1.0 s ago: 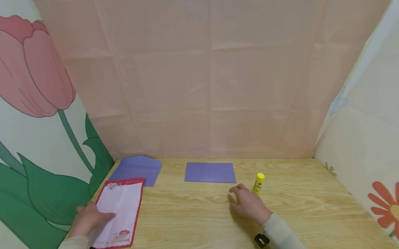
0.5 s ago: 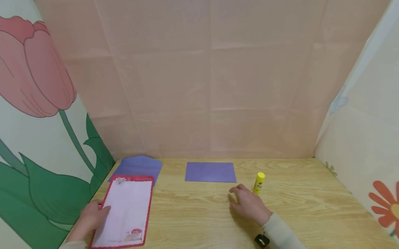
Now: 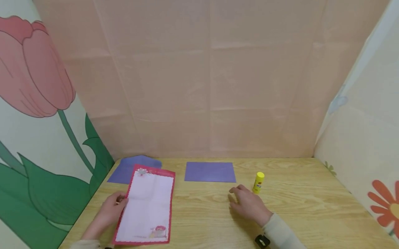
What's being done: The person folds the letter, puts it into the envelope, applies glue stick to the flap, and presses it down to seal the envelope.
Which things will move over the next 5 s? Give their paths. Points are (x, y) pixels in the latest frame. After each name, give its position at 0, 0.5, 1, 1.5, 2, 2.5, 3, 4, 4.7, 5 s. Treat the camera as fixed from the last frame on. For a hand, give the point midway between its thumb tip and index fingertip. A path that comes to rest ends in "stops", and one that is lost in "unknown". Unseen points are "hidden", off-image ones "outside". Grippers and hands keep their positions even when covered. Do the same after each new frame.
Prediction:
white letter paper with red border: (147, 205) (180, 205) (202, 204) (210, 201) (211, 199) (213, 213) (213, 213) (211, 215) stops
left hand: (135, 199) (167, 196) (187, 194) (194, 196) stops
right hand: (238, 199) (236, 202) (230, 200) (234, 190) (237, 191) stops

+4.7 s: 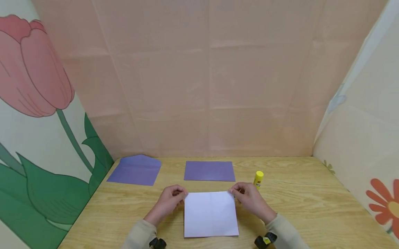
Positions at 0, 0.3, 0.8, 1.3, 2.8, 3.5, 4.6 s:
white letter paper with red border: (211, 214) (209, 213) (212, 208) (212, 206) (213, 211) (215, 214) (211, 206)
left hand: (195, 193) (196, 194) (197, 191) (200, 190) (208, 192) (213, 196) (207, 189)
right hand: (238, 192) (237, 191) (238, 186) (233, 184) (225, 190) (222, 191) (222, 196)

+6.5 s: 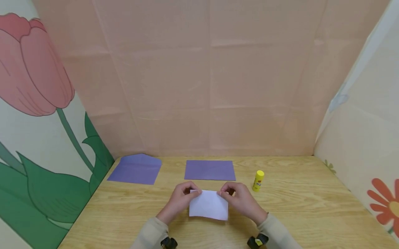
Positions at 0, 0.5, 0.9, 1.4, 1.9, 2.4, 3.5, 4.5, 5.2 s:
white letter paper with red border: (209, 205) (207, 207) (209, 199) (211, 193) (212, 194) (213, 199) stops
purple envelope with pointed flap: (135, 169) (135, 169) (135, 169) (135, 169) (135, 169) (135, 169) (135, 169) (136, 169) (143, 187)
left hand: (209, 192) (210, 192) (207, 192) (201, 194) (201, 193) (203, 195) (187, 185) (153, 186) (162, 207)
right hand: (226, 194) (225, 195) (229, 189) (234, 185) (232, 189) (229, 195) stops

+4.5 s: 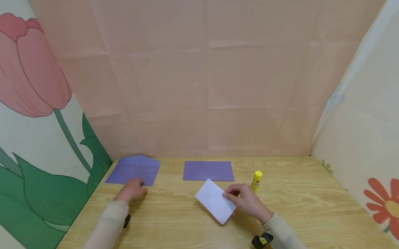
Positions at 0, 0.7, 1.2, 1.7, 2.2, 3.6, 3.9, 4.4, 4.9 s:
white letter paper with red border: (216, 201) (215, 200) (215, 199) (215, 199) (216, 198) (219, 192) (219, 191) (222, 178) (219, 174)
purple envelope with pointed flap: (134, 170) (142, 188) (162, 197) (185, 200) (202, 205) (208, 204) stops
left hand: (152, 187) (161, 208) (179, 223) (204, 233) (225, 238) (199, 207) stops
right hand: (230, 195) (230, 195) (231, 193) (231, 194) (232, 193) (236, 189) (236, 187) (239, 181) (238, 180)

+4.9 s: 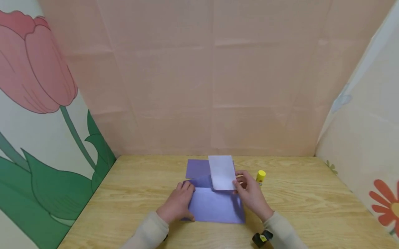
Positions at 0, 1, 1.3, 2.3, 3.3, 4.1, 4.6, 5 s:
white letter paper with red border: (223, 173) (216, 182) (215, 186) (226, 169) (223, 177) (224, 184) hidden hidden
purple envelope with pointed flap: (214, 201) (215, 205) (215, 204) (217, 183) (213, 185) (215, 185) stops
left hand: (202, 206) (203, 207) (204, 206) (196, 179) (202, 191) (203, 192) (206, 192) (208, 191)
right hand: (241, 179) (237, 182) (235, 185) (240, 184) (235, 184) (231, 187) stops

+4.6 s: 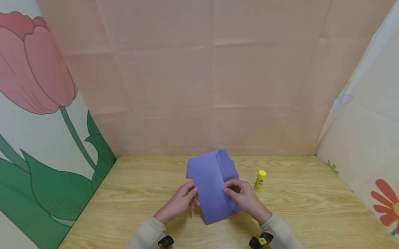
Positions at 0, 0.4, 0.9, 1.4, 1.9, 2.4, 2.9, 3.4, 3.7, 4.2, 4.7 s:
purple envelope with pointed flap: (215, 186) (215, 187) (216, 188) (217, 198) (215, 198) stops
left hand: (205, 192) (208, 191) (208, 192) (198, 183) (195, 193) (192, 194) (196, 198) stops
right hand: (230, 188) (231, 187) (231, 187) (232, 190) (233, 192) (246, 188) (246, 189) stops

